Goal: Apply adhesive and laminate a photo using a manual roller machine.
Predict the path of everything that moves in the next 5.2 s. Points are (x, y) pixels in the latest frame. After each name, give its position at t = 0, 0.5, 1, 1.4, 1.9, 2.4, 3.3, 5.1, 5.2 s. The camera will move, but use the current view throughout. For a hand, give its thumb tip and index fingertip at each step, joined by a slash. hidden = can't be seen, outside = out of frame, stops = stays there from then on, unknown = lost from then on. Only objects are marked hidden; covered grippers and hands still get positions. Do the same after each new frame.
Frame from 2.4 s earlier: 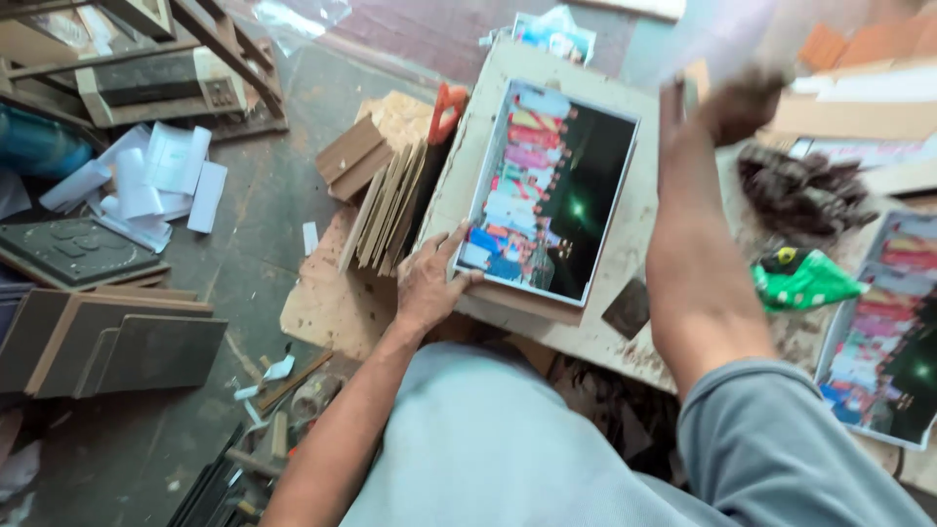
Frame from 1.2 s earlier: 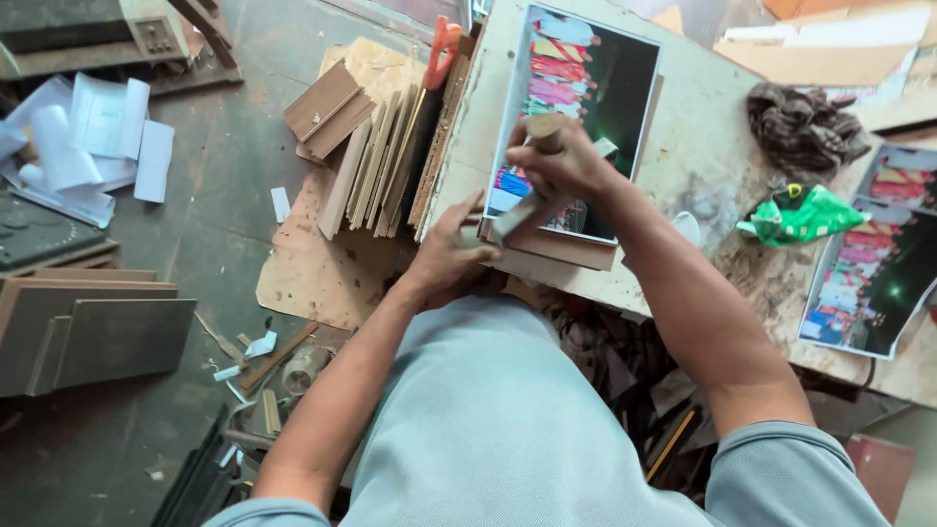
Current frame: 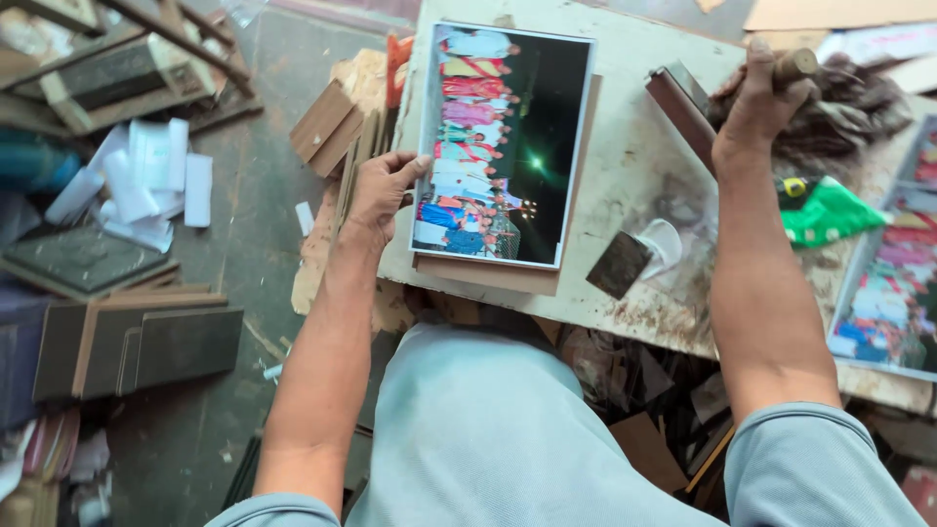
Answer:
group photo mounted on board: (502, 146) (424, 190) (199, 200) outside outside outside outside outside outside
hand roller with wooden handle: (710, 105) (680, 118) (680, 118) hidden hidden hidden hidden hidden hidden
left hand: (425, 160)/(425, 160) (348, 210)/(373, 211) (171, 274)/(185, 261) outside outside outside outside outside outside
right hand: (761, 37)/(761, 60) (736, 119)/(774, 99) (376, 254)/(385, 235) (38, 296)/(38, 286) outside outside outside unknown

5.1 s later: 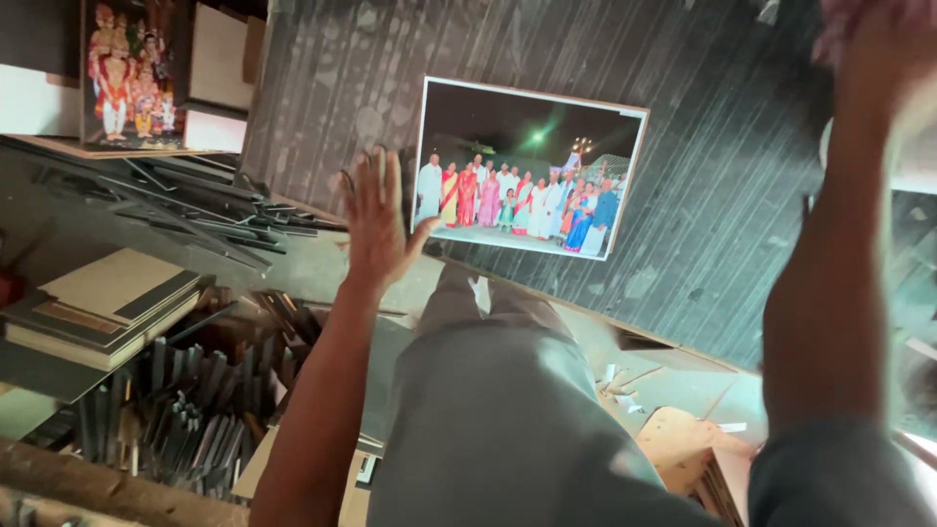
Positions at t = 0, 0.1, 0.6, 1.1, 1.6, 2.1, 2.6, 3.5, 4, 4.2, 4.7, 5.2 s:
red plaid cloth: hidden (862, 77) (603, 368) (511, 320) (552, 236) (440, 140) (381, 166) (605, 364) (500, 300) (458, 252) (360, 204) (778, 168)
left hand: (433, 218)/(382, 159) (451, 222)/(400, 155) (455, 227)/(406, 156) (451, 226)/(405, 160) (463, 221)/(408, 153) (462, 237)/(408, 152) (462, 238)/(411, 153) (464, 244)/(405, 163) (459, 230)/(407, 154) (442, 220)/(404, 156) (459, 240)/(413, 163) (455, 235)/(409, 162)

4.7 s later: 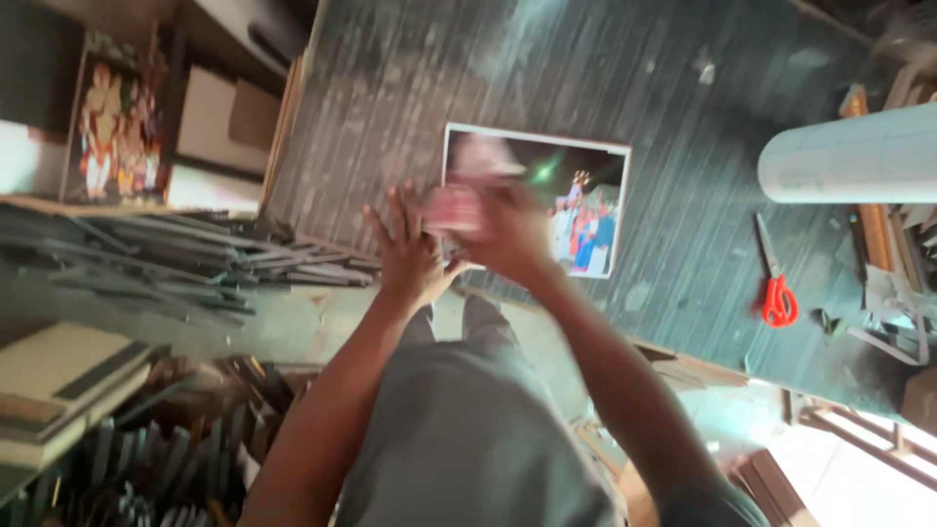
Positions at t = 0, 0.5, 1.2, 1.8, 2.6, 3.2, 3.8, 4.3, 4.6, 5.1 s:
group photo mounted on board: (548, 198) (548, 198) (515, 196) (325, 192) (475, 98) (635, 216) (791, 183) (789, 132) (459, 177) (427, 201)
red plaid cloth: (471, 187) (769, 117) (723, 153) stops
short roll of laminating film: outside outside outside outside (545, 223) (632, 42) (580, 162) (590, 189) (598, 169) (598, 169)
left hand: (475, 259)/(433, 189) (471, 254)/(430, 188) (424, 168)/(420, 172) (234, 268)/(272, 247) (312, 193)/(354, 165) (472, 106)/(515, 119) (519, 185)/(487, 139) (421, 163)/(406, 185) (351, 184)/(352, 200) (350, 184)/(355, 196)
right hand: (461, 231)/(485, 171) (731, 127)/(795, 105) (591, 197)/(587, 190) outside (589, 285)/(601, 242) (713, 297)/(702, 273) (756, 297)/(754, 282) (727, 243)/(738, 223) (530, 248)/(501, 222) (472, 276)/(446, 250)

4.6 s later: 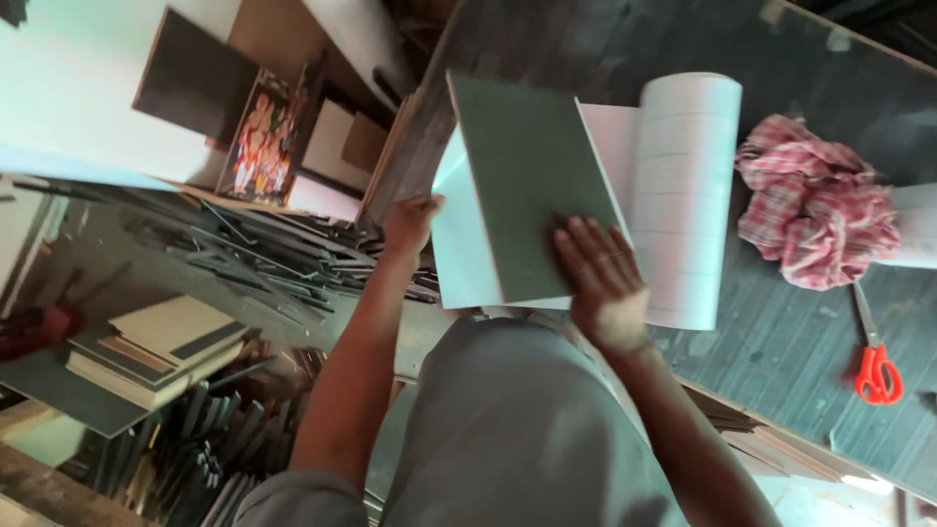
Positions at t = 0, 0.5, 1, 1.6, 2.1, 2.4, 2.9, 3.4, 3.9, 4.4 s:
group photo mounted on board: (534, 187) (513, 213) (493, 207) (501, 207) (496, 205) (498, 206) (498, 203) (502, 203) (459, 201) (491, 199)
short roll of laminating film: (685, 201) (685, 201) (685, 201) (685, 201) (685, 201) (685, 201) (685, 201) (706, 195) (663, 201) (679, 231)
orange-handled scissors: (874, 354) (874, 354) (874, 354) (874, 354) (874, 354) (874, 354) (874, 354) (874, 354) (870, 359) (752, 432)
left hand: (441, 199)/(439, 213) (440, 198)/(442, 210) (435, 203)/(431, 220) (440, 215)/(437, 222) (437, 224)/(434, 229) (431, 271)/(428, 273) (429, 278)/(433, 279) (421, 284)/(426, 281) (408, 295)/(410, 293) (429, 292)/(437, 288)
right hand: (593, 264)/(568, 235) (536, 288)/(516, 261) (515, 287)/(487, 256) (507, 289)/(492, 254) (498, 292)/(516, 246) (527, 279)/(547, 243) (545, 279)/(556, 243) (631, 317)/(617, 291) (866, 397)/(889, 382) (758, 444)/(750, 424)

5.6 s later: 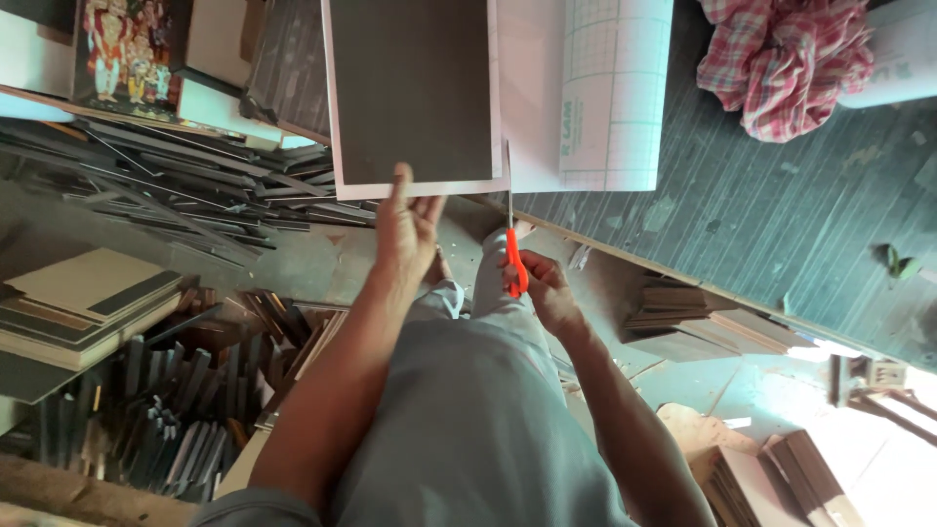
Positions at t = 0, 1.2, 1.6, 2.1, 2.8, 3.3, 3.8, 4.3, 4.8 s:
group photo mounted on board: (411, 85) (397, 51) (401, 52) (409, 59) (409, 59) (409, 59) (409, 59) (404, 65) (418, 1)
short roll of laminating film: (615, 91) (615, 91) (615, 91) (615, 91) outside outside outside stops
orange-handled scissors: (512, 237) (506, 48) (505, 4) (763, 52) (744, 165) (745, 179) (739, 185) (672, 182) (695, 185)
cut sheet of laminating film: hidden hidden (484, 61) (502, 8) (502, 8) (502, 8) (502, 8) (486, 63) (480, 44)
left hand: (403, 172)/(414, 168) (421, 154)/(425, 152) (419, 158)/(423, 154) (467, 202)/(473, 203) (539, 69)/outside unknown
right hand: (512, 271)/(501, 270) (503, 59)/(493, 80) (494, 18)/(497, 42) (714, 118)/(729, 116) (744, 186)/(760, 176) (745, 214)/(765, 202) (747, 227)/(772, 194) (685, 204)/(704, 180) (690, 192)/(690, 170)

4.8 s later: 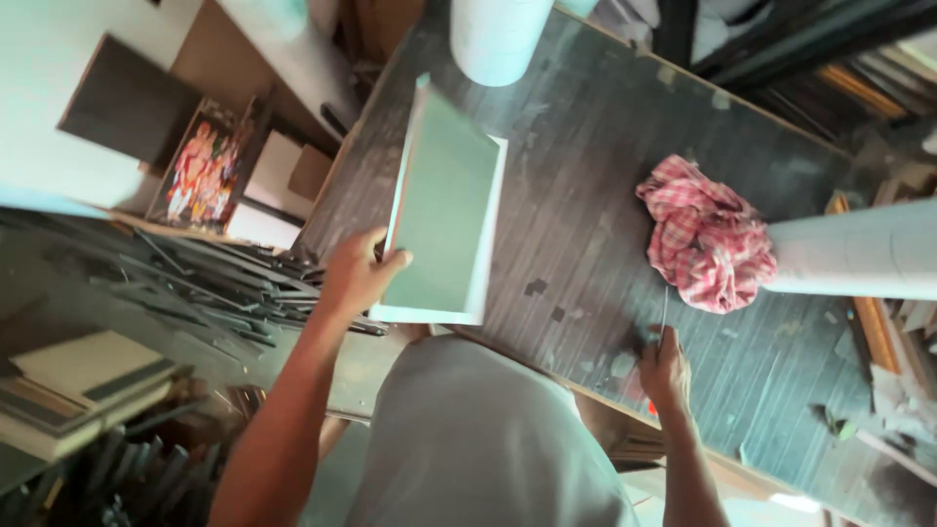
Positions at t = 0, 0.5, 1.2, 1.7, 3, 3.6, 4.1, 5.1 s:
group photo mounted on board: (444, 202) hidden hidden (574, 253) (574, 253) (574, 253) (574, 253) hidden
orange-handled scissors: (659, 340) (660, 343) (603, 283) (629, 290) (686, 341) (686, 333) (682, 341) (680, 328)
cut sheet of laminating film: (486, 234) (505, 255) (484, 245) (481, 246) (474, 243) (469, 243) (478, 243) (482, 244)
left hand: (411, 258)/(402, 244) (459, 317)/(469, 308) (562, 320)/(569, 257) (556, 311)/(555, 262) (576, 299)/(554, 233) (575, 301)/(554, 232) (573, 294)/(569, 250) (586, 305)/(585, 299)
right hand: (654, 345)/(654, 327) (655, 319)/(655, 321) (582, 277)/(594, 281) (622, 297)/(628, 285) (612, 315)/(606, 303) (612, 309)/(602, 298) (616, 306)/(609, 292) (614, 302)/(598, 285)

